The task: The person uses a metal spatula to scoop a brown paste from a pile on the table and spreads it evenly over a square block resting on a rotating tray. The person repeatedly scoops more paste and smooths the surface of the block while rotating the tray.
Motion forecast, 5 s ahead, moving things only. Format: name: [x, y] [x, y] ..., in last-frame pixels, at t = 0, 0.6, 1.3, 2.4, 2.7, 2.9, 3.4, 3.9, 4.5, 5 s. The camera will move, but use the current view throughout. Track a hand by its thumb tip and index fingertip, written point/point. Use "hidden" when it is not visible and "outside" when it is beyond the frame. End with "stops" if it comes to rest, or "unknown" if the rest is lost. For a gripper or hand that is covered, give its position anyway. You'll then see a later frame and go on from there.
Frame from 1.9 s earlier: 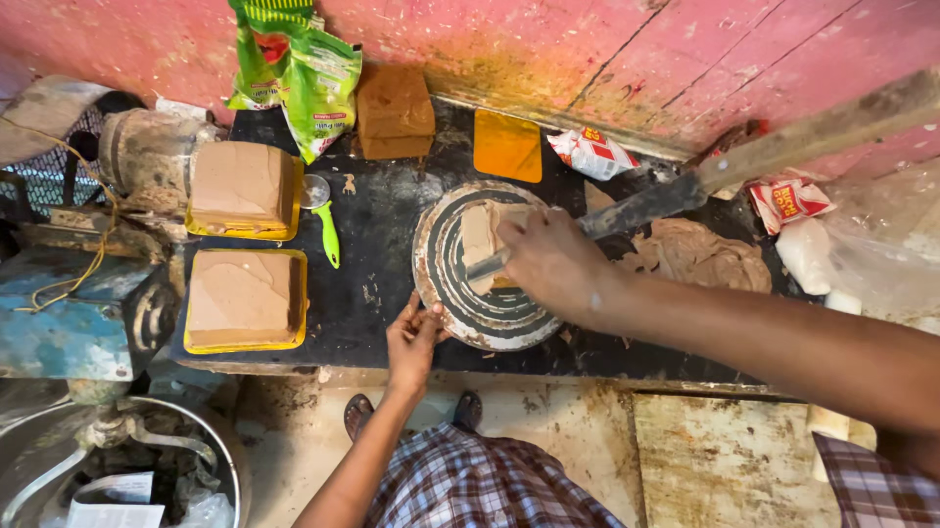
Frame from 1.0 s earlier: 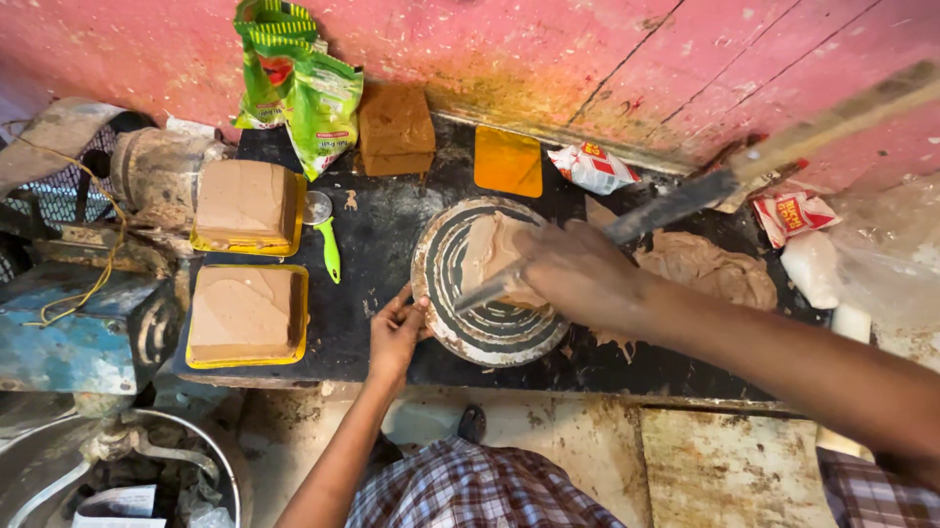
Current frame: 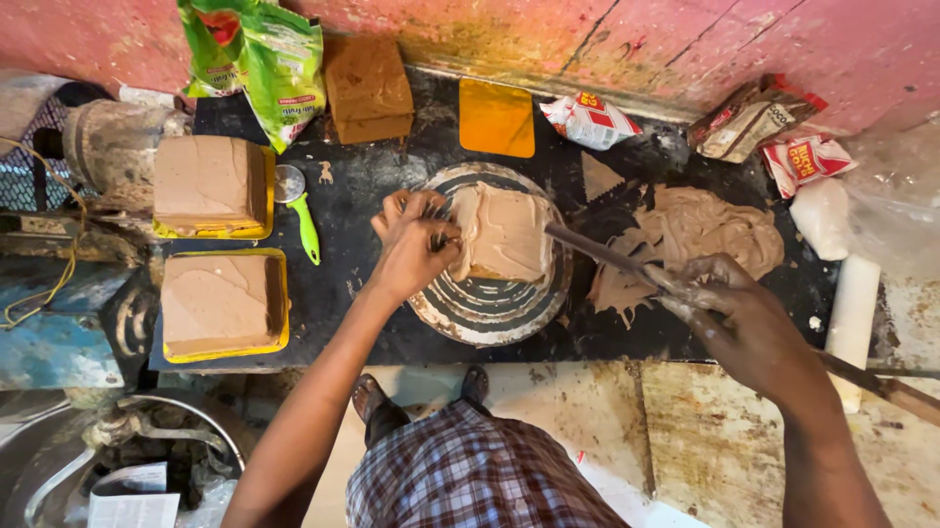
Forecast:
long metal spatula with wooden handle: [683, 293] [688, 299] [699, 333] [668, 345] [654, 302] [732, 249] [611, 178] [598, 122] [615, 159] [673, 237]
round striped cake turntable: [489, 255] [489, 255] [489, 255] [480, 260] [480, 263] [477, 260] [460, 253] [466, 257] stops
square frosted cake block: [501, 233] [501, 233] [501, 233] [501, 233] [498, 243] [494, 235] [460, 234] [479, 242] [474, 240] [488, 246]
left hand: [455, 254]/[459, 236] [383, 245]/[392, 249] [365, 372]/[356, 380] [405, 322]/[408, 314] [409, 326]/[409, 323] [420, 329]/[412, 316] [415, 328]/[412, 304] [412, 326]/[408, 301] [392, 293]/[391, 268] [385, 256]/[393, 247]
right hand: [691, 321]/[670, 291] [692, 328]/[675, 294] [695, 348]/[701, 331] [654, 347]/[638, 334] [670, 317]/[649, 294] [631, 284]/[592, 268] [465, 253]/[475, 239] [489, 209]/[495, 206] [492, 259]/[499, 254] [540, 305]/[546, 291]

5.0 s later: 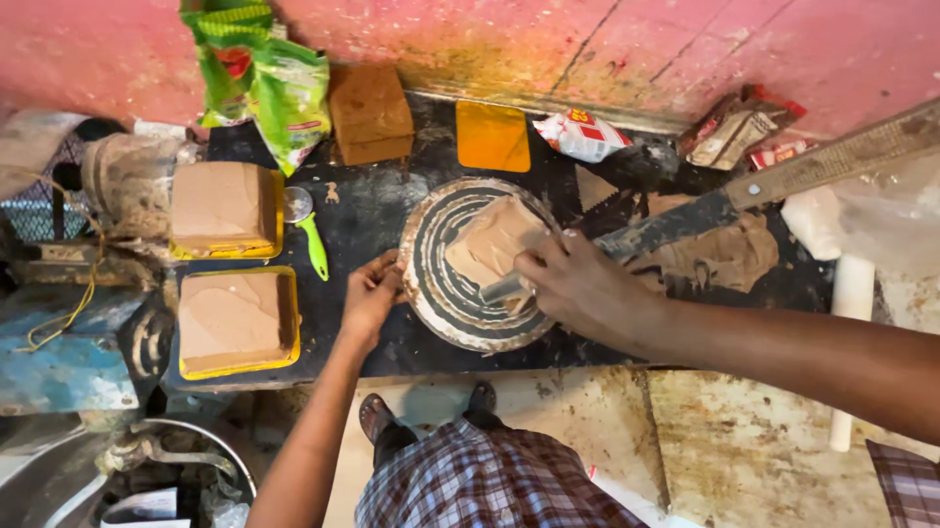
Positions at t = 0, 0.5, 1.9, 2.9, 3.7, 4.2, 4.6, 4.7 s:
long metal spatula with wooden handle: [676, 224] [686, 295] [721, 379] [699, 349] [646, 334] [621, 332] [644, 333] [642, 333]
left hand: [401, 264]/[408, 255] [393, 282]/[397, 274] [371, 298]/[355, 281] [381, 371]/[353, 354] [393, 306]/[361, 288] [409, 296]/[374, 273] [598, 339]/[607, 309] [641, 376]/[656, 349]
right hand: [554, 297]/[559, 284] [688, 303]/[675, 281] [716, 386]/[730, 366] [705, 383]/[701, 360] [646, 366]/[647, 347] [631, 344]/[632, 329] [647, 347]/[647, 344] [649, 347]/[650, 362]

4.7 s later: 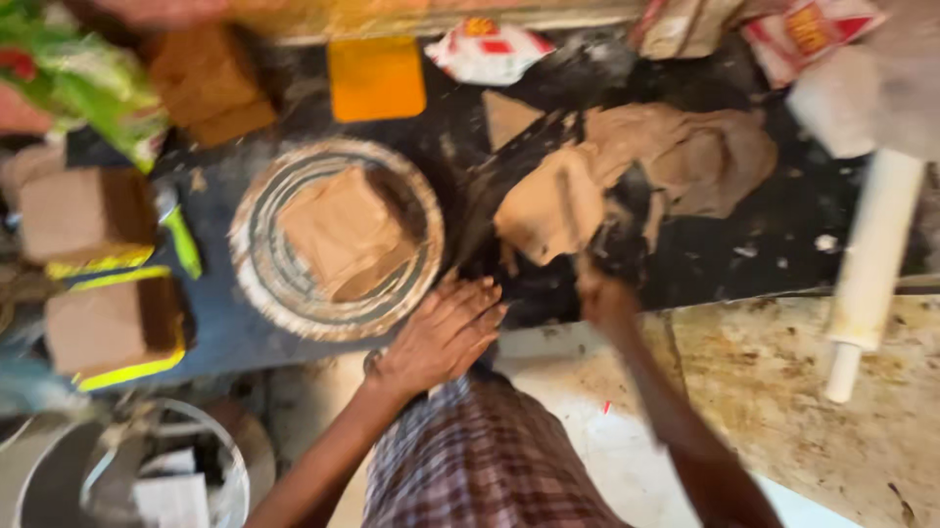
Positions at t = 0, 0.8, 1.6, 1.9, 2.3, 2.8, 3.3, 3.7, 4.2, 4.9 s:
long metal spatula with wooden handle: [583, 264] [556, 316] [561, 263] [546, 322] [618, 286] [632, 202] [566, 268] [543, 251] [665, 268] [610, 306]
left hand: [487, 340]/[493, 309] [448, 334]/[455, 306] [420, 354]/[428, 327] [455, 338]/[461, 311] [535, 333]/[540, 299] [586, 288]/[592, 288] [481, 340]/[478, 345] [494, 317]/[495, 328] [492, 354]/[486, 326] [273, 311]/[278, 312]
right hand: [590, 279]/[596, 295] [563, 337]/[558, 312] [562, 274]/[563, 272] [567, 354]/[559, 331] [634, 329]/[626, 296] [623, 226]/[615, 213] [746, 162]/[759, 142] [628, 254]/[639, 236] [657, 294]/[661, 255] [617, 337]/[614, 323]

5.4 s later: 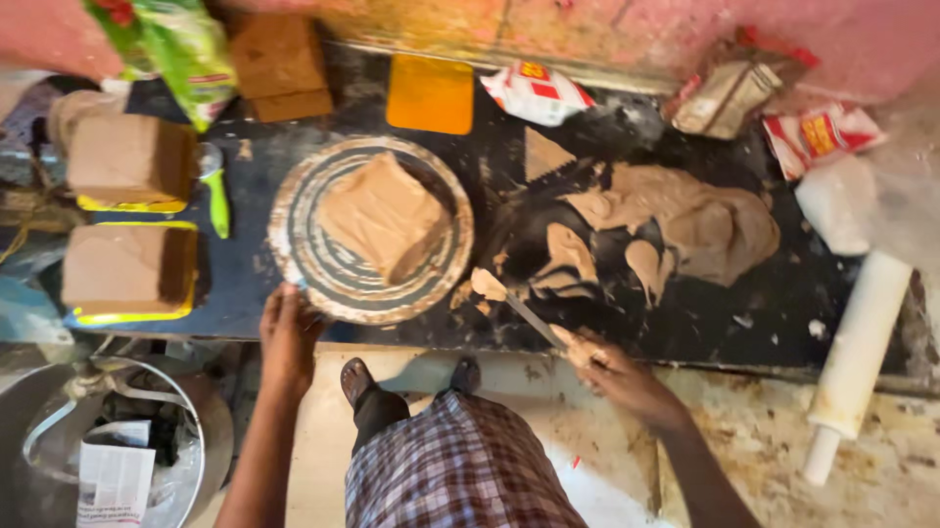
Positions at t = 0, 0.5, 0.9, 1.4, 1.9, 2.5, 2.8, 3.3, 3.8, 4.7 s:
long metal spatula with wooden handle: [561, 342] [506, 195] [386, 207] [441, 201] [614, 352] [607, 343] [580, 350] [477, 176] [377, 153] [392, 153]
round striped cake turntable: [372, 230] [364, 240] [353, 242] [349, 241] [384, 232] [381, 233] [367, 233] [356, 236] [355, 236] [346, 236]
square frosted cake block: [383, 216] [353, 228] [330, 233] [332, 230] [389, 225] [407, 228] [374, 226] [341, 228] [333, 233] [328, 235]
left hand: [292, 293]/[297, 289] [285, 273]/[293, 256] [283, 285]/[293, 260] [278, 281]/[289, 258] [294, 260]/[306, 248] [287, 254]/[300, 242] [273, 267]/[288, 254] [278, 269]/[292, 249] [279, 265]/[295, 243] [273, 264]/[288, 242]
right hand: [578, 368]/[567, 345] [379, 288]/[386, 276] [298, 279]/[309, 251] [344, 275]/[351, 275] [604, 356]/[607, 348] [598, 351]/[599, 336] [587, 369]/[574, 338] [356, 264]/[359, 259] [290, 273]/[301, 239] [304, 227]/[303, 217]

